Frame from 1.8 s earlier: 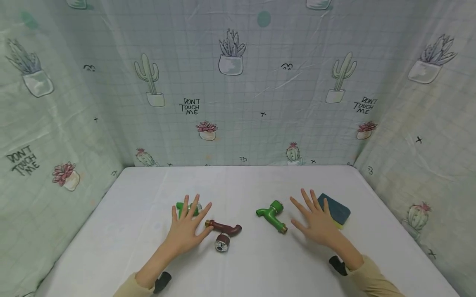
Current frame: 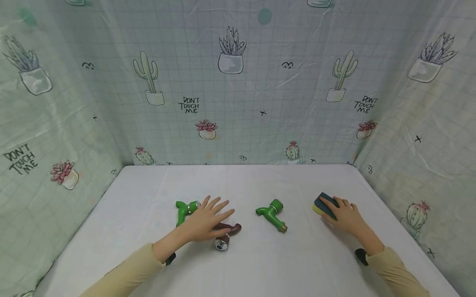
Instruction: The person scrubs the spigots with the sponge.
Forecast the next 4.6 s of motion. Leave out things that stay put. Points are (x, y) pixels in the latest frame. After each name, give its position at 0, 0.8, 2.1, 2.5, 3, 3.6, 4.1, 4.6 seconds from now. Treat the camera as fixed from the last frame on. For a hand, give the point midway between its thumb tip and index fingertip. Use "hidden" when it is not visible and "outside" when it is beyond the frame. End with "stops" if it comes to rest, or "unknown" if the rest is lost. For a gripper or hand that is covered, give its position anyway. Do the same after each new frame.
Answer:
blue and yellow sponge: (327, 206) (328, 206) (330, 208) (330, 208) (322, 204) (299, 204) (284, 205) (273, 209)
green spigot: (270, 214) (270, 214) (271, 214) (266, 207) (259, 202) (248, 207) stops
left hand: (230, 221) (260, 207) (272, 211) (268, 203) (261, 196) (248, 200) (249, 202) (249, 204)
right hand: (322, 209) (322, 208) (325, 209) (324, 210) (316, 206) (292, 209) (276, 211) (265, 219)

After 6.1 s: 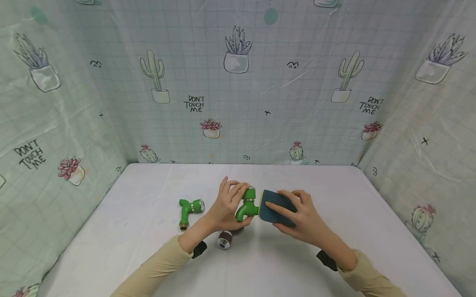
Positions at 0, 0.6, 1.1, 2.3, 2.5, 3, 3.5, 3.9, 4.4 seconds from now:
blue and yellow sponge: (278, 208) (269, 205) (275, 207) (274, 209) (271, 210) (272, 211) (284, 209) (294, 208) (291, 210)
right hand: (270, 215) (261, 213) (268, 215) (265, 217) (262, 219) (263, 220) (276, 216) (286, 214) (284, 218)

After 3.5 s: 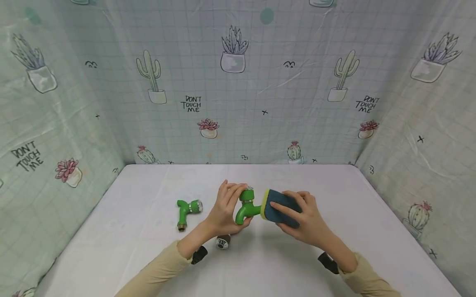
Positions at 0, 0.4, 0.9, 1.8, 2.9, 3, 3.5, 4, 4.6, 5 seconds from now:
blue and yellow sponge: (281, 208) (291, 207) (288, 209) (292, 207) (274, 206) (273, 206) (274, 206) (277, 205) (276, 208) (276, 209)
right hand: (273, 215) (284, 213) (281, 217) (286, 214) (266, 216) (265, 216) (267, 217) (273, 215) (271, 218) (269, 217)

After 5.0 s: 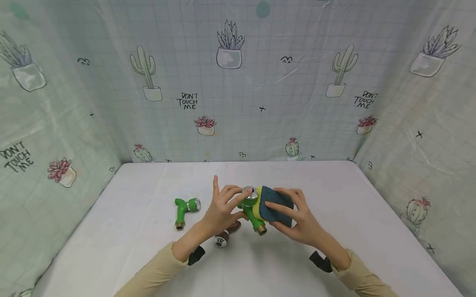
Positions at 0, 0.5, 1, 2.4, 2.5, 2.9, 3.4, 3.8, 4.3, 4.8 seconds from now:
blue and yellow sponge: (274, 206) (277, 206) (277, 207) (273, 208) (275, 207) (276, 208) (266, 208) (276, 203) (274, 213) (270, 222)
green spigot: (250, 210) (253, 208) (253, 199) (262, 192) (255, 199) (255, 201) (261, 190) (254, 201) stops
right hand: (267, 215) (269, 214) (268, 217) (267, 218) (268, 217) (269, 218) (260, 219) (270, 213) (268, 224) (264, 232)

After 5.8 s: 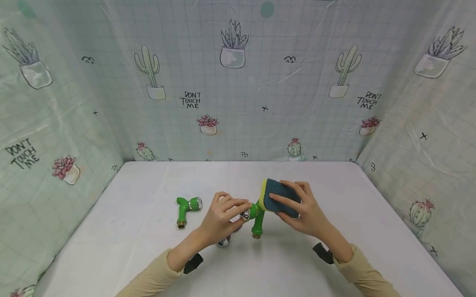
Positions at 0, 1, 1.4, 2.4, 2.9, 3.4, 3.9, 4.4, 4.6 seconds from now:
right hand: (272, 206) (268, 196) (266, 200) (268, 198) (269, 206) (280, 197) (282, 199) (273, 206) (270, 211)

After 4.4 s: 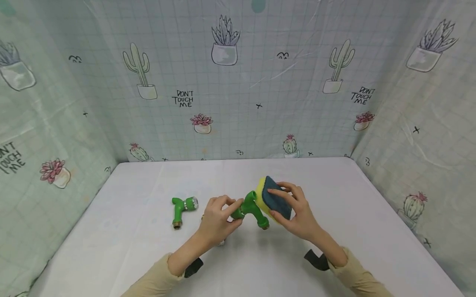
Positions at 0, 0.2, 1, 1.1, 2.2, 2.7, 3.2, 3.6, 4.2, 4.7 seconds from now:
blue and yellow sponge: (274, 198) (271, 203) (269, 204) (268, 203) (274, 209) (263, 209) (262, 208) (269, 208) (264, 201) (264, 198)
green spigot: (251, 206) (247, 204) (243, 202) (245, 204) (242, 200) (239, 205) (240, 207) (245, 210) (250, 223) (249, 218)
right hand: (268, 204) (265, 209) (262, 209) (261, 208) (267, 216) (258, 215) (257, 213) (262, 211) (257, 205) (258, 200)

